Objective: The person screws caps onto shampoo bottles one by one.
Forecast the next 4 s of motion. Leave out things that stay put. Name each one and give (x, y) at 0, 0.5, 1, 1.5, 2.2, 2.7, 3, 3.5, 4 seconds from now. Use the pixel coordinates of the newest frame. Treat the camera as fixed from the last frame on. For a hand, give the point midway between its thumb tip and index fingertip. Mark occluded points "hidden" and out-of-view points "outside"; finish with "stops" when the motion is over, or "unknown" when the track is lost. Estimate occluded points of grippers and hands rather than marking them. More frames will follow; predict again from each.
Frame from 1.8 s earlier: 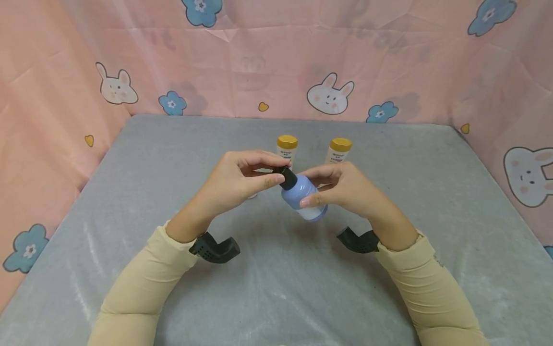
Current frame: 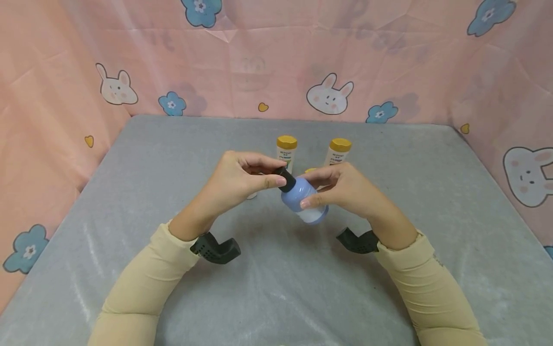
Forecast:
blue shampoo bottle: (304, 200) (302, 191) (299, 180) (289, 159) (263, 136) (247, 137) (242, 144) (235, 151) (237, 158)
black bottle cap: (285, 179) (286, 168) (288, 155) (281, 135) (258, 113) (242, 118) (237, 125) (231, 135) (232, 143)
left hand: (294, 174) (296, 166) (298, 151) (293, 130) (271, 109) (255, 115) (249, 121) (242, 132) (244, 140)
right hand: (305, 193) (306, 183) (306, 173) (314, 164) (314, 163) (317, 162) (320, 160) stops

